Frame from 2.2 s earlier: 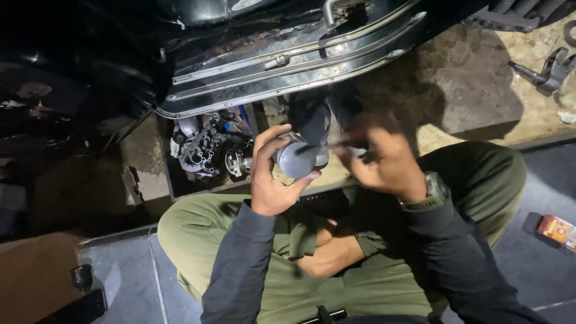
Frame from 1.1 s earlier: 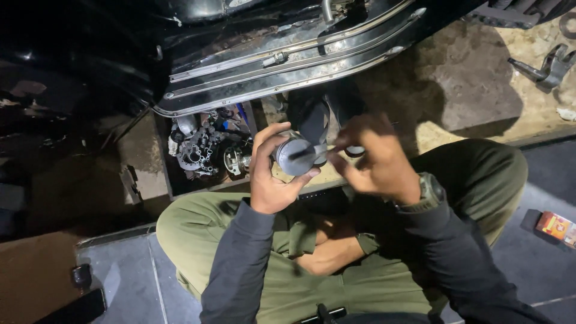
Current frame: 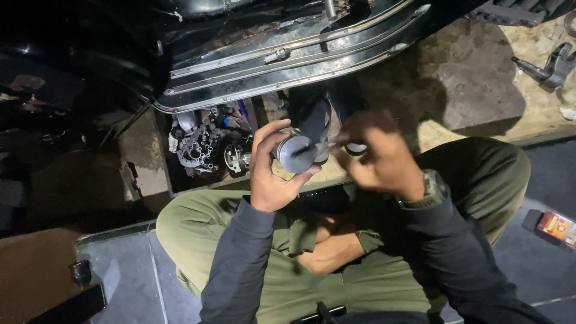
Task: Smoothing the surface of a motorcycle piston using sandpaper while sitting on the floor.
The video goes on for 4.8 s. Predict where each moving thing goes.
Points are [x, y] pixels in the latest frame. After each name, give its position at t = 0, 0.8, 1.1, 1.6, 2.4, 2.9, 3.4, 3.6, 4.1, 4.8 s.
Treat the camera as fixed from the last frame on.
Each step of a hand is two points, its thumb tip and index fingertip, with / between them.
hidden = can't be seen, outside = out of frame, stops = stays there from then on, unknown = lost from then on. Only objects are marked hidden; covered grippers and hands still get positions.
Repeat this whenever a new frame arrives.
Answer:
thin blue-handled sanding tool: [330, 144] [325, 156] [334, 141] [330, 146] [337, 141] [335, 143] [332, 146] [330, 142] stops
left hand: [319, 165]/[288, 134] [319, 164]/[289, 134] [321, 166]/[289, 134] [321, 166]/[289, 133] [319, 166]/[288, 133] [319, 168]/[286, 133] [294, 174]/[284, 127] [263, 163]/[291, 126] [250, 145]/[295, 126] [251, 145]/[295, 130]
right hand: [336, 152]/[342, 141] [324, 161]/[330, 150] [342, 149]/[348, 139] [336, 155]/[340, 143] [348, 145]/[353, 141] [342, 152]/[348, 146] [336, 153]/[341, 144] [337, 147]/[341, 137] [333, 146]/[331, 135] [336, 147]/[332, 136]

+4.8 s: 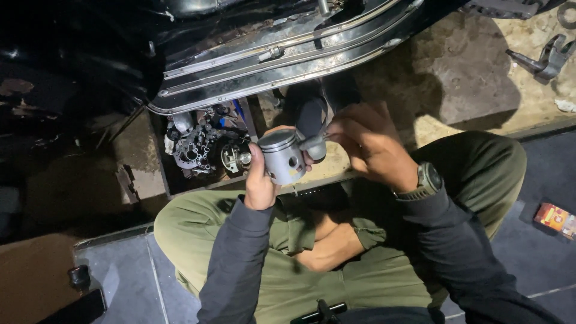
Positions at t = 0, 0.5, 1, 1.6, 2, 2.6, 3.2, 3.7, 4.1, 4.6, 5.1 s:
thin blue-handled sanding tool: [327, 136] [322, 143] [312, 152] [329, 136] [328, 138] [309, 156] [324, 138] [323, 141] [322, 143] [311, 153] [314, 148]
left hand: [248, 145]/[292, 128] [259, 146]/[295, 126] [260, 144]/[298, 128] [264, 143]/[297, 123] [270, 151]/[295, 123] [271, 150]/[291, 123] [270, 145]/[290, 120] stops
right hand: [333, 144]/[328, 133] [341, 175]/[320, 140] [322, 174]/[310, 150] [353, 165]/[336, 132] [342, 158]/[330, 131] [320, 157]/[309, 151] [334, 152]/[326, 131] [345, 173]/[325, 134] [333, 164]/[321, 137] [324, 154]/[307, 146] [325, 151]/[315, 148]

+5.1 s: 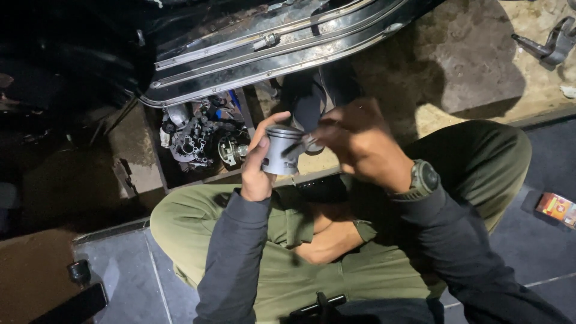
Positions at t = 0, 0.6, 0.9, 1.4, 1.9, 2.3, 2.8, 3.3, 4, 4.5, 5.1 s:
thin blue-handled sanding tool: [311, 140] [319, 135] [321, 132] [319, 136] [309, 143] [312, 141] [307, 150] [312, 146] [328, 133] [328, 137] [318, 146]
left hand: [263, 138]/[285, 110] [264, 140]/[285, 111] [263, 140]/[284, 111] [269, 143]/[286, 114] [257, 141]/[276, 110] [256, 144]/[273, 112] [260, 147]/[273, 113] [252, 149]/[264, 110] [247, 147]/[268, 123] [252, 144]/[273, 120] [264, 143]/[278, 117]
right hand: [322, 144]/[312, 141] [329, 153]/[318, 131] [341, 157]/[324, 129] [326, 140]/[323, 132] [316, 145]/[315, 145] [319, 142]/[317, 144] [315, 171]/[313, 152] [347, 179]/[317, 147] [320, 139]/[335, 132] [321, 146]/[336, 138] [309, 152]/[320, 146]

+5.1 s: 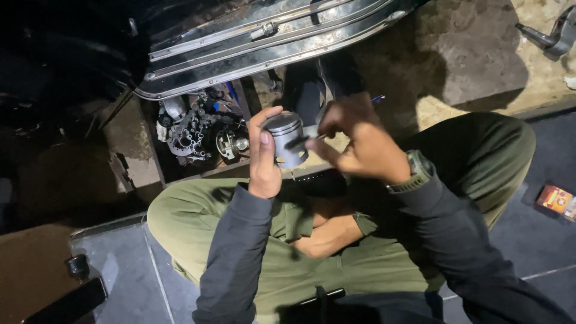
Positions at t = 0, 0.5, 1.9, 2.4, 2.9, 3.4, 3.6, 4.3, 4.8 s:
thin blue-handled sanding tool: [318, 138] [327, 128] [313, 143] [322, 134] [327, 127] [321, 134] [320, 134] [314, 137] [315, 135]
right hand: [309, 144]/[321, 138] [318, 137]/[329, 127] [304, 156]/[314, 142] [312, 143]/[322, 133] [317, 138]/[328, 125] [311, 143]/[323, 131] [311, 142]/[322, 131] [305, 145]/[316, 135] [306, 142]/[316, 133]

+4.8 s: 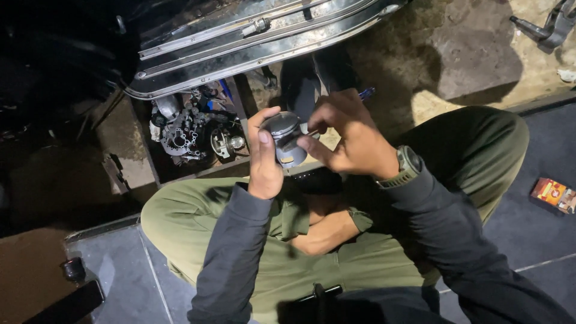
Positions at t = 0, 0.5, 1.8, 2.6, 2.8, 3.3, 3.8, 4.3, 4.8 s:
silver metal piston: [286, 140] [287, 140] [280, 149] [274, 152] [272, 152] [277, 153] [277, 155] [283, 155] [284, 156]
thin blue-handled sanding tool: [311, 133] [312, 133] [321, 125] [295, 131] [291, 134] [293, 135] [293, 135] [308, 133] [310, 134]
left hand: [257, 135]/[273, 110] [255, 134]/[272, 110] [252, 143]/[277, 115] [242, 148]/[263, 120] [243, 151]/[256, 124] [251, 148]/[261, 125] [250, 151]/[260, 129] [257, 147]/[271, 127] [257, 147]/[274, 127]
right hand: [302, 140]/[312, 131] [303, 138]/[312, 130] [318, 135]/[326, 118] [298, 137]/[302, 127] [290, 141]/[295, 132] [294, 141]/[299, 132] [292, 142]/[293, 136] [301, 138]/[305, 139] [302, 142]/[305, 138]

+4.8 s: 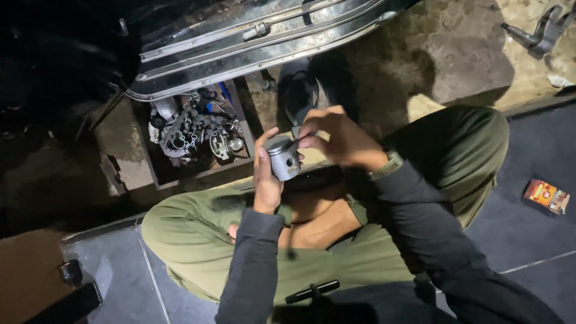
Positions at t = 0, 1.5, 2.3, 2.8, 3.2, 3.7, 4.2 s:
right hand: [300, 144]/[303, 140] [300, 144]/[304, 138] [294, 156]/[299, 150] [294, 152]/[298, 147] [292, 148]/[300, 145] [296, 143]/[305, 136] [294, 153]/[300, 148]

